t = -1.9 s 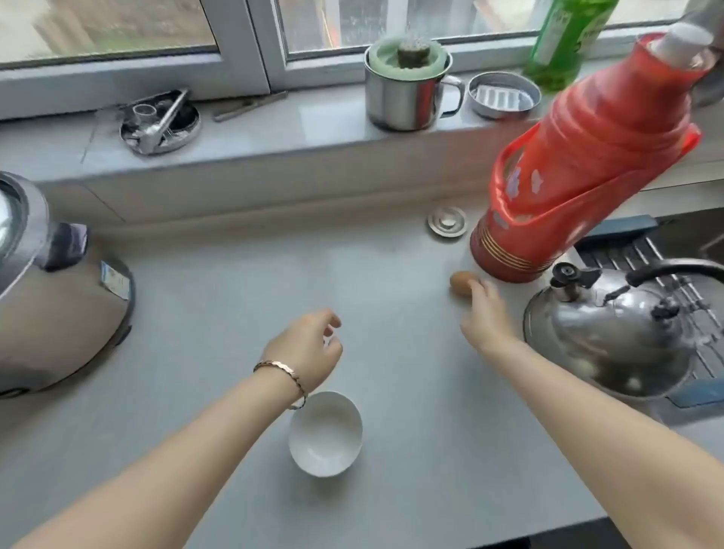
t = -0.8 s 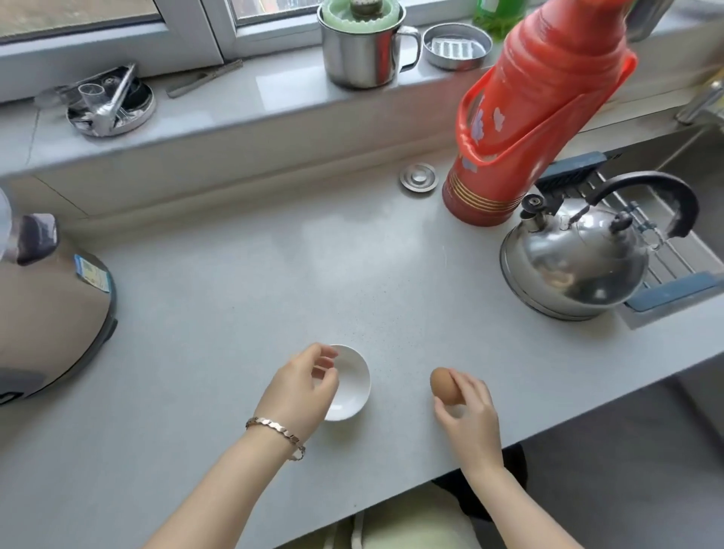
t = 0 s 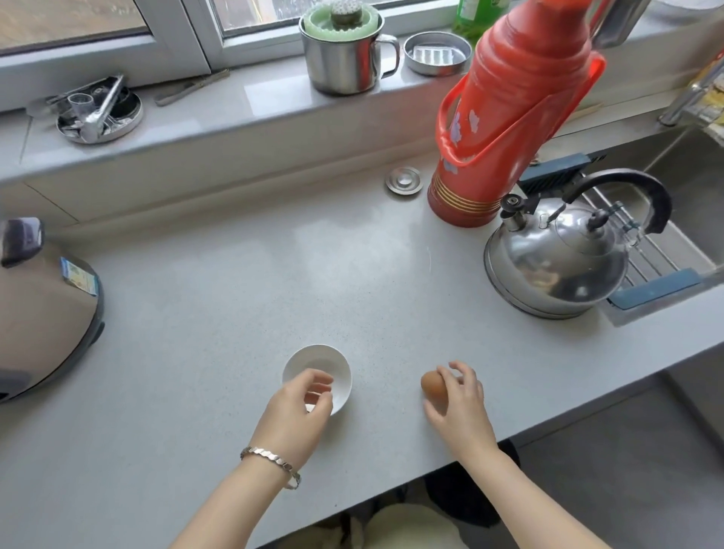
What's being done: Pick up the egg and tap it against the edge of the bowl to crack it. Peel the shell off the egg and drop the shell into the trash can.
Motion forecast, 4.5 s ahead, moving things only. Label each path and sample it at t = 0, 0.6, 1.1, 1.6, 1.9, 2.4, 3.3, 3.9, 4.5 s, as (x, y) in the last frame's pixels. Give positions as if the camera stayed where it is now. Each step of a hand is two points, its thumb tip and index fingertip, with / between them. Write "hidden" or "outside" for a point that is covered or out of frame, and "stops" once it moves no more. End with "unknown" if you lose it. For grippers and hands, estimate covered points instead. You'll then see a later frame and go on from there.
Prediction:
brown boiled egg: (436, 386) (424, 387) (424, 382) (432, 379) (414, 390) (421, 385) (430, 378) (415, 382) (410, 377)
left hand: (325, 386)/(338, 380) (343, 382)/(354, 375) (331, 386)/(342, 379) (334, 392)/(344, 383) (335, 392)/(345, 385) (343, 392)/(354, 385) (431, 385)/(423, 359) (434, 392)/(414, 366) (437, 394)/(395, 368)
right hand: (427, 393)/(436, 364) (411, 391)/(420, 364) (419, 379)/(422, 358) (421, 386)/(434, 364) (407, 407)/(419, 373) (416, 409)/(430, 371) (440, 374)/(436, 358) (429, 370)/(424, 368) (433, 393)/(425, 367)

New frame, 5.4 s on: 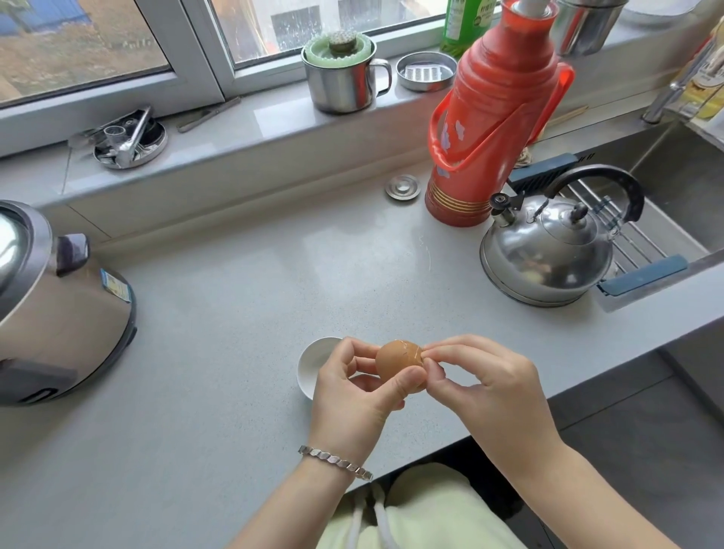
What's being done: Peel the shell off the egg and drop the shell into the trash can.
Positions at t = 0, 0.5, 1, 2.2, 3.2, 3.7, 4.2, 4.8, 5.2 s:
brown boiled egg: (400, 363) (405, 353) (395, 339) (399, 331) (399, 335) (401, 341) stops
left hand: (434, 368)/(389, 360) (413, 352)/(395, 345) (426, 348)/(387, 335) (411, 326)/(391, 320) (411, 335)/(394, 325) (408, 328)/(398, 331) (415, 335)/(401, 336) (408, 336)/(401, 327) (416, 336)/(403, 327)
right hand: (424, 360)/(418, 362) (443, 336)/(445, 343) (413, 338)/(407, 335) (435, 323)/(427, 335) (428, 330)/(421, 332) (422, 340)/(409, 325) (420, 336)/(417, 341) (431, 334)/(427, 334) (419, 338)/(408, 340)

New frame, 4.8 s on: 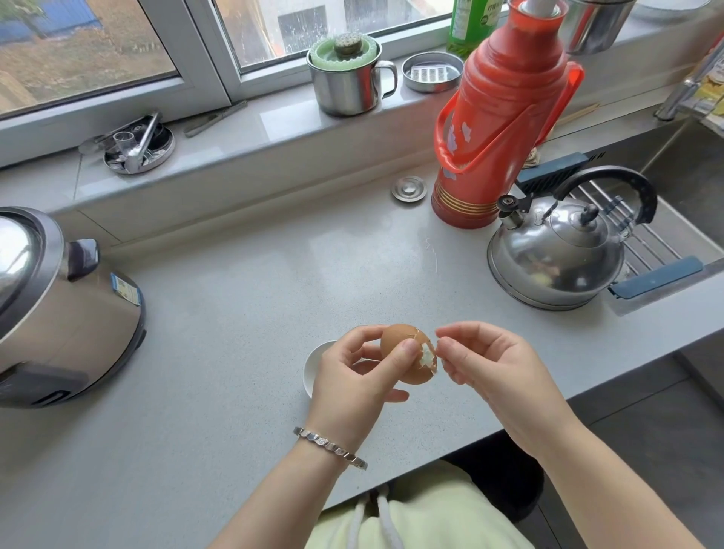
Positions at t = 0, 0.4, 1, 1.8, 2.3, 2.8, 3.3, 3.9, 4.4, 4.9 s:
brown boiled egg: (408, 353) (407, 353) (402, 346) (396, 338) (398, 332) (394, 333) (394, 331) stops
left hand: (413, 344)/(407, 334) (421, 345)/(409, 335) (412, 348)/(403, 324) (423, 344)/(394, 324) (417, 340)/(396, 315) (409, 331)/(391, 319) (404, 326)/(389, 316) (395, 319)/(384, 310) (416, 334)/(387, 312) (404, 329)/(384, 314)
right hand: (437, 343)/(433, 343) (424, 347)/(413, 349) (445, 346)/(437, 341) (422, 331)/(406, 325) (426, 328)/(416, 319) (419, 325)/(409, 318) (448, 345)/(441, 335) (428, 326)/(418, 344) (414, 334)/(408, 326) (433, 332)/(423, 325)

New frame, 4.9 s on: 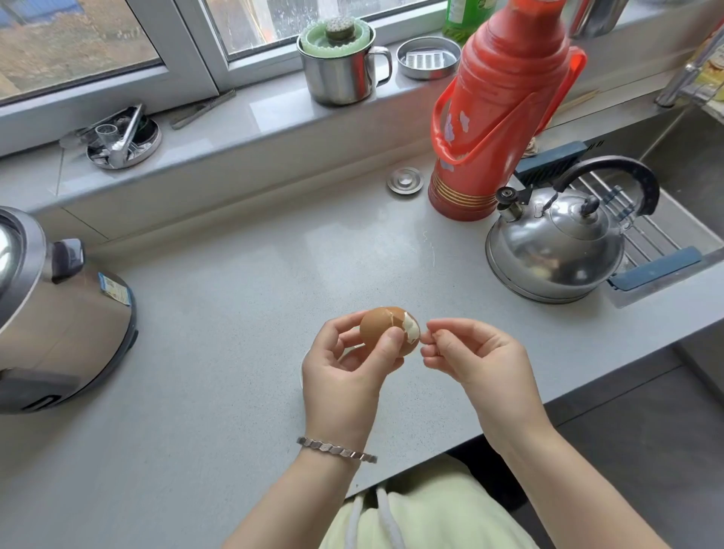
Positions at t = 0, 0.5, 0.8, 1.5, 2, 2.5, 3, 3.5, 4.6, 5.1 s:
brown boiled egg: (389, 331) (394, 335) (398, 339) (403, 341) (400, 343) (399, 349) (404, 348) (410, 347) (402, 355) (408, 363)
bunch of brown eggshell fragments: hidden (458, 358) hidden hidden hidden (461, 345) (455, 348) (469, 342) (462, 345) hidden
left hand: (403, 331)/(381, 316) (394, 332)/(390, 326) (414, 333)/(396, 320) (400, 331)/(405, 316) (396, 323)/(402, 317) (398, 325)/(402, 322) (399, 327)/(404, 313) (408, 327)/(410, 321) (403, 329)/(405, 322) (413, 338)/(413, 327)
right hand: (433, 333)/(422, 327) (433, 343)/(431, 357) (426, 336)/(410, 326) (441, 338)/(426, 328) (432, 334)/(425, 324) (418, 333)/(411, 341) (448, 339)/(437, 332) (424, 335)/(420, 331) (419, 342)/(414, 336) (428, 338)/(421, 349)

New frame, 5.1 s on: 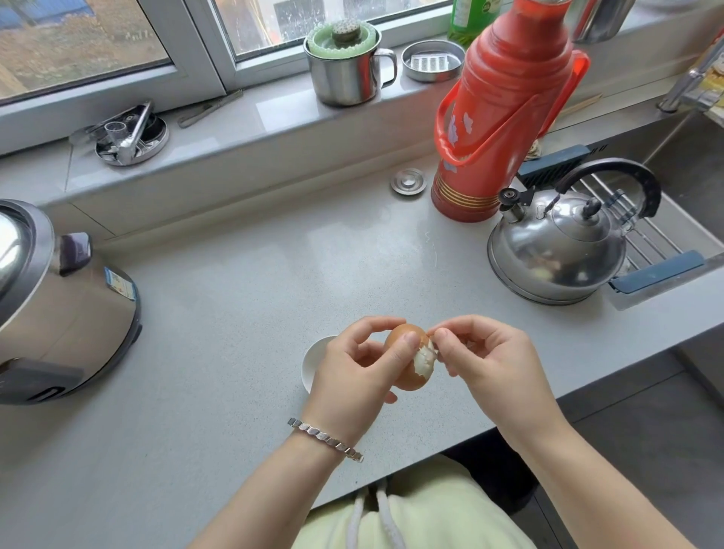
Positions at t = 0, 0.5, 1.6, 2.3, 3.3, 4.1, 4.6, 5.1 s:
brown boiled egg: (409, 357) (402, 359) (407, 356) (407, 339) (401, 331) stops
bunch of brown eggshell fragments: hidden hidden hidden hidden hidden (443, 330) (462, 337) (464, 338)
left hand: (414, 332)/(415, 322) (403, 325)/(418, 335) (403, 325)/(421, 327) (403, 326)/(406, 305) (423, 324)/(406, 301) (396, 327)/(400, 302) (398, 325)/(395, 299) (404, 325)/(397, 301)
right hand: (430, 333)/(423, 342) (428, 337)/(421, 334) (443, 335)/(436, 334) (425, 317)/(417, 327) (414, 323)/(408, 319) (436, 313)/(432, 317) (414, 328)/(416, 326) (416, 328)/(410, 328)

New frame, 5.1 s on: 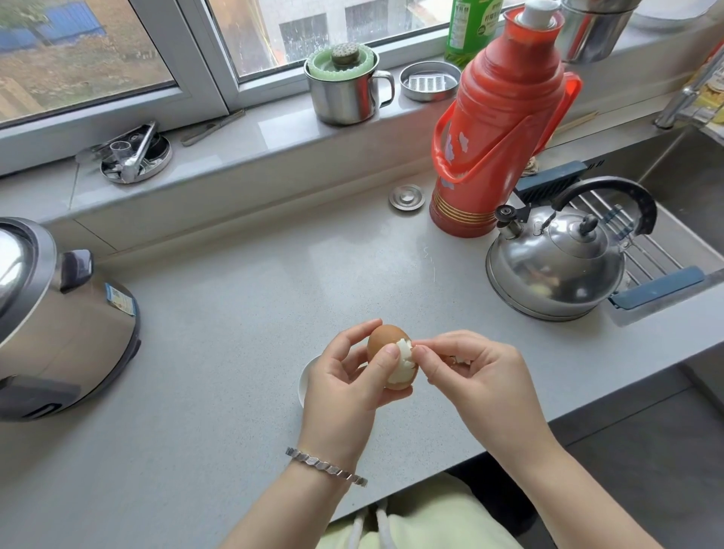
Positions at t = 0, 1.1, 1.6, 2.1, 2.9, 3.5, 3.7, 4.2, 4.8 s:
brown boiled egg: (393, 357) (390, 357) (392, 362) (383, 349) (385, 353) (383, 354) (384, 356) (384, 347) (377, 340)
bunch of brown eggshell fragments: (456, 361) (439, 365) (453, 362) (453, 364) (453, 368) (446, 369) (445, 367) (442, 358) (434, 367)
left hand: (397, 346)/(390, 321) (394, 345)/(392, 322) (394, 350)/(394, 323) (384, 346)/(379, 320) (390, 346)/(372, 326) (394, 348)/(374, 329) (392, 348)/(375, 331) (375, 338)/(381, 324) (369, 330)/(367, 318)
right hand: (408, 349)/(402, 350) (418, 337)/(404, 351) (409, 344)/(404, 356) (428, 362)/(409, 358) (409, 345)/(396, 342) (404, 344)/(392, 349) (405, 341)/(391, 350) (437, 321)/(425, 347) (416, 339)/(405, 353)

